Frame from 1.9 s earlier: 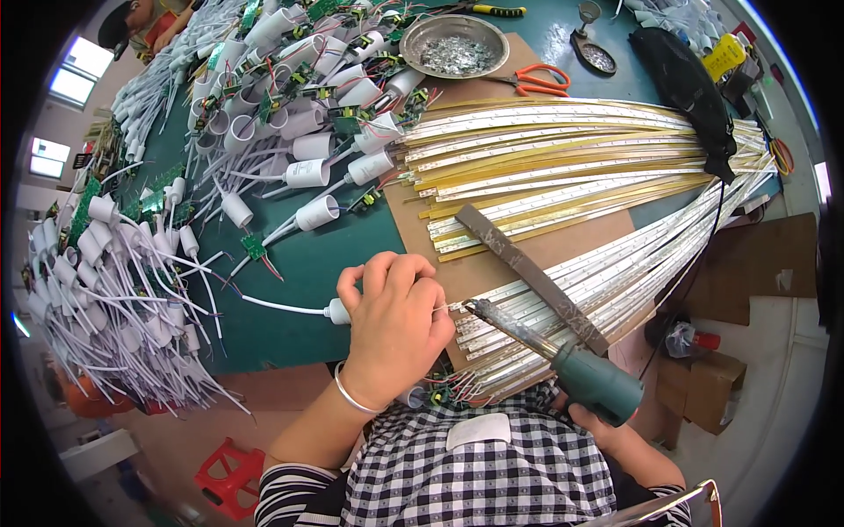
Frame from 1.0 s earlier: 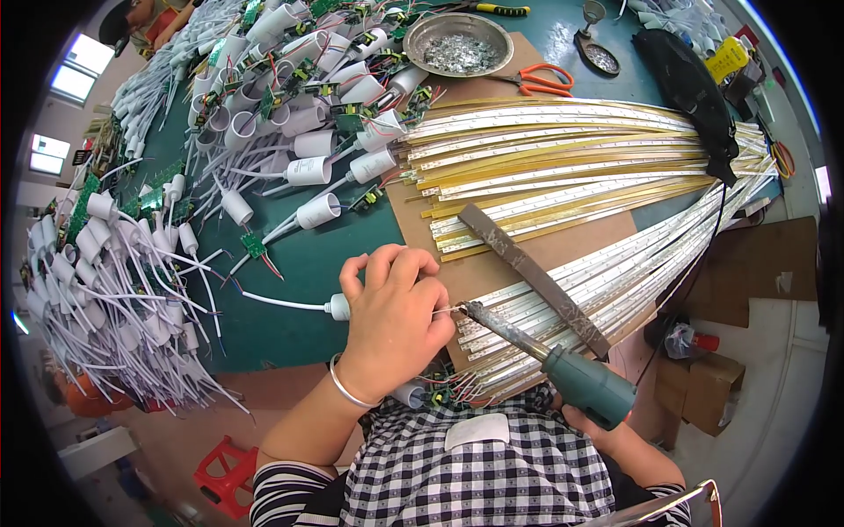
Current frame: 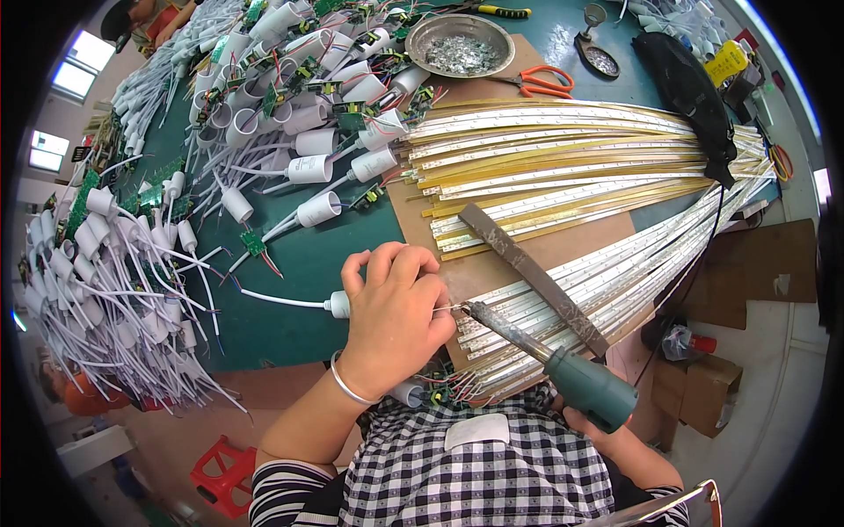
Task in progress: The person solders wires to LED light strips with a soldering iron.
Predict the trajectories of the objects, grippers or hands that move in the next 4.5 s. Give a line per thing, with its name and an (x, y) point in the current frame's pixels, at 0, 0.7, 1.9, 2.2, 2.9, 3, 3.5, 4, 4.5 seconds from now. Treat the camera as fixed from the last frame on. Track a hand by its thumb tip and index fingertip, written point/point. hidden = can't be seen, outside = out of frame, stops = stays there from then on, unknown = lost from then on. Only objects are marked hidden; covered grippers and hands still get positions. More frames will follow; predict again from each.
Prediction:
green soldering iron: (575, 377) (599, 373) (589, 371) (588, 371) (574, 377) (573, 378) (606, 365) (608, 356) (602, 358)
left hand: (431, 313)/(432, 310) (433, 310)/(433, 310) (440, 312)/(438, 313) (436, 312)/(437, 312) (437, 313)/(441, 312) (437, 313)/(441, 312) (441, 310)/(442, 309) (423, 260)/(412, 254) (396, 182)/(393, 175)
right hand: (556, 409)/(552, 385) (572, 405)/(567, 387) (569, 401)/(566, 383) (568, 404)/(565, 387) (556, 406)/(549, 381) (557, 407)/(551, 383) (575, 402)/(573, 373) (582, 398)/(581, 362) (580, 397)/(579, 362)

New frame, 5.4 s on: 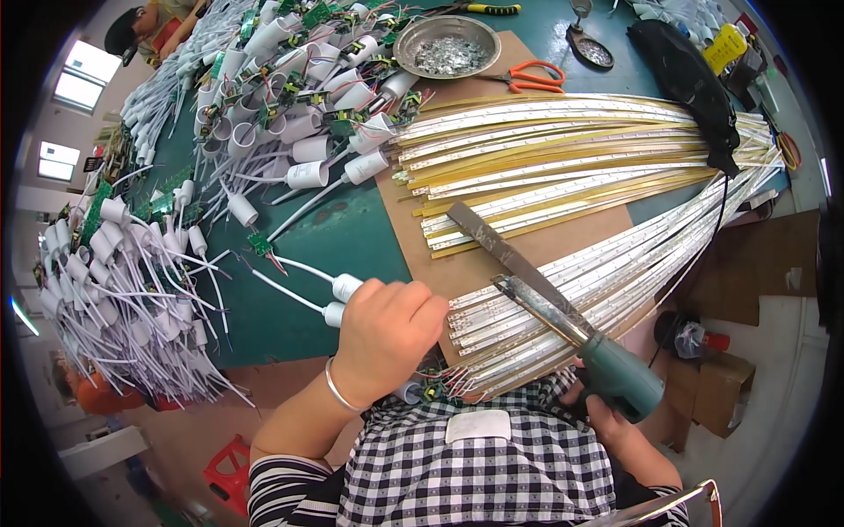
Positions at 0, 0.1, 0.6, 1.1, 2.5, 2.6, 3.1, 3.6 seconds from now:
green soldering iron: (605, 362) (604, 361) (605, 362) (586, 374) stops
white end cap with cable and circuit board: (348, 287) (350, 279) (364, 278) (365, 276) stops
right hand: (583, 400)/(577, 356) (581, 400)/(575, 355) (580, 399)/(578, 362) (564, 407)/(559, 384) stops

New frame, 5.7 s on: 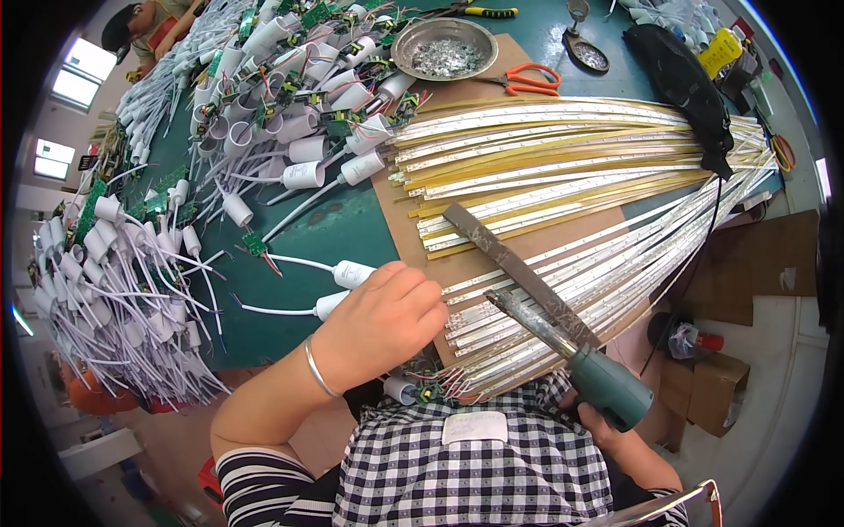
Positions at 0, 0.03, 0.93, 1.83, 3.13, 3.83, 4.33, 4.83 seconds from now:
green soldering iron: (595, 374) (595, 374) (590, 371) (580, 368) (604, 344) (603, 350) (599, 358) (598, 374)
white end cap with cable and circuit board: (363, 167) (363, 167) (363, 167) (363, 167) (334, 234) (318, 242) (310, 274) (337, 302)
left hand: (422, 323)/(433, 311) (421, 323)/(433, 311) (432, 307)/(436, 305) (434, 306)/(439, 303) (336, 251)/(341, 219) (381, 198)/(373, 188) (381, 248)/(383, 237) (420, 340)/(429, 330)
right hand: (575, 401)/(568, 377) (575, 400)/(568, 378) (569, 403)/(563, 382) (558, 402)/(552, 377) (580, 391)/(579, 348) (580, 391)/(576, 359) (575, 395)/(570, 370) (575, 403)/(569, 380)

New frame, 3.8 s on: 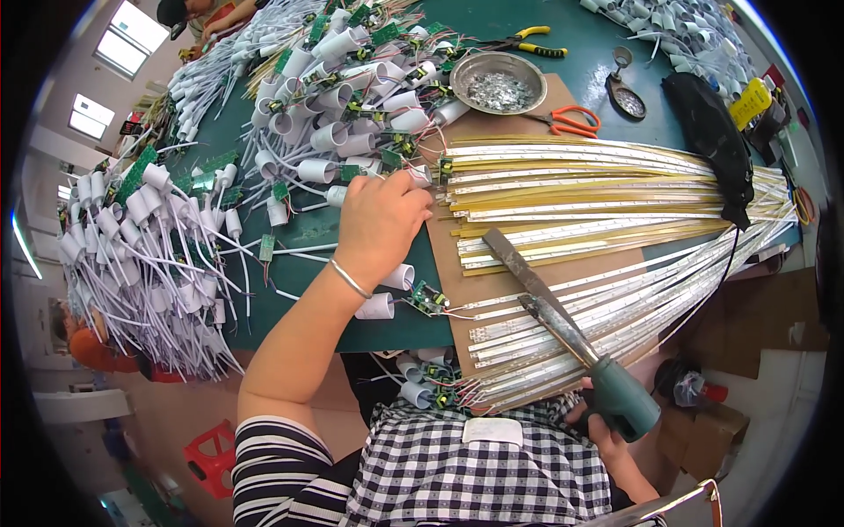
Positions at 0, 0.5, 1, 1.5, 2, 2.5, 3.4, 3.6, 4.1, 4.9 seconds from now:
green soldering iron: (611, 381) (606, 387) (603, 402) (594, 403) (597, 398) (584, 403) (577, 404) (575, 404) (604, 397) (598, 396)
white end cap with cable and circuit board: (363, 245) (357, 272) (375, 303) (382, 294) (385, 290) stops
left hand: (426, 213)/(420, 203) (423, 259)/(427, 249) (445, 349)/(455, 341) (447, 342)/(458, 335) (453, 350)/(464, 343) (450, 341)/(461, 336) stops
right hand: (585, 417)/(585, 387) (579, 420)/(577, 396) (578, 428)/(576, 406) (569, 437)/(568, 419) (574, 430)/(571, 409) (563, 434)/(564, 407) (562, 431)/(557, 411) (561, 431)/(557, 412) (576, 427)/(578, 399) (571, 426)/(567, 407)

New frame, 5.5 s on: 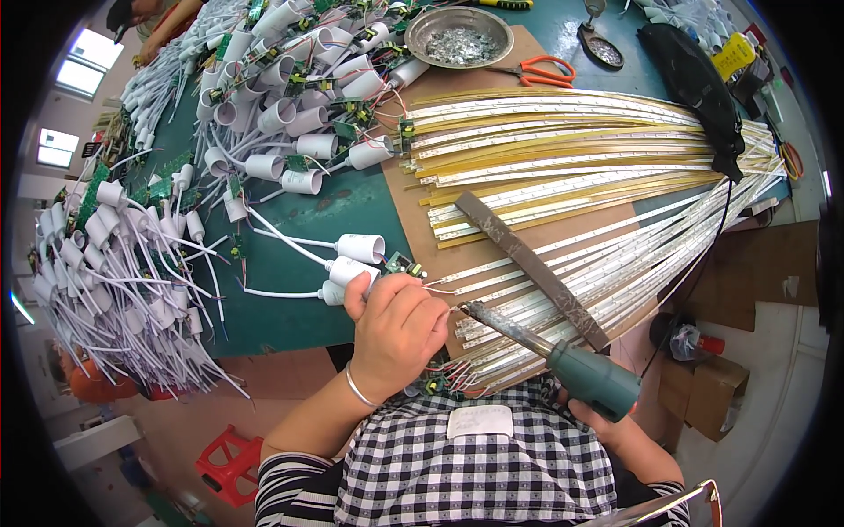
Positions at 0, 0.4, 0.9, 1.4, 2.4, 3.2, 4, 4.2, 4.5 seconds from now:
green soldering iron: (588, 360) (581, 357) (601, 347) (606, 353) (586, 371) (599, 363) (609, 337) (609, 340) (610, 352)
white end cap with cable and circuit board: (265, 167) (265, 167) (265, 167) (265, 167) (265, 167) (265, 167) (273, 161) (275, 160) (233, 173)
left hand: (441, 314)/(440, 311) (439, 313)/(439, 315) (442, 313)/(440, 312) (440, 312)/(438, 314) (437, 320)/(443, 313) (436, 317)/(442, 312) (320, 185)/(308, 163) (326, 167)/(315, 146) (261, 147)/(255, 141)

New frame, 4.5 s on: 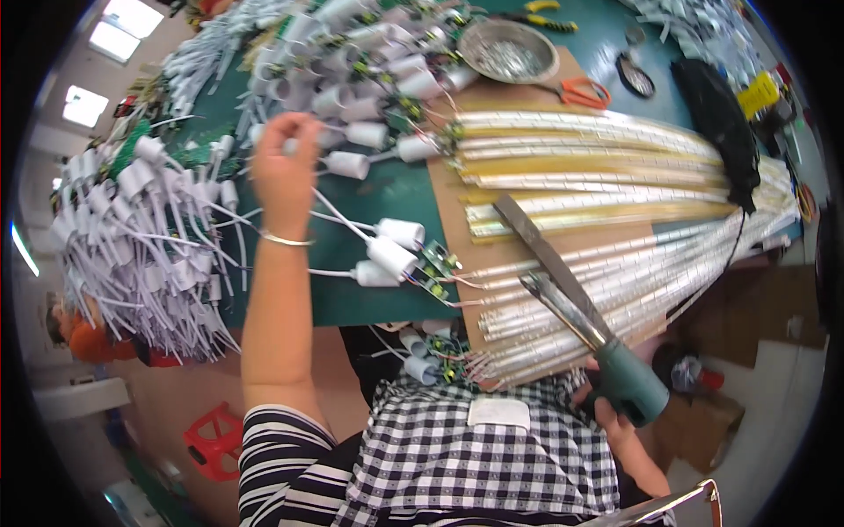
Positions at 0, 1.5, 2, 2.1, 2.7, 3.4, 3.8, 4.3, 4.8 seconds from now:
green soldering iron: (618, 365) (604, 392) (592, 390) (591, 391) (584, 392) (608, 384) (608, 385) (614, 378) (624, 370)
white end cap with cable and circuit board: (290, 145) (395, 282) (395, 284) (396, 285) (385, 293) stops
left hand: (319, 126)/(315, 120) (461, 327)/(470, 326) (463, 330)/(472, 324) (463, 330)/(472, 324) (463, 333)/(475, 321) (462, 331)/(474, 321) (460, 329)/(472, 319) (464, 327)/(473, 323) (464, 314)/(473, 305)
right hand: (589, 399)/(590, 367) (582, 418)/(580, 398) (573, 419)/(571, 400) (569, 423)/(570, 399) (565, 422)/(571, 398) (583, 409)/(579, 388) (583, 409)/(579, 385) (586, 412)/(586, 380) (597, 411)/(595, 365)

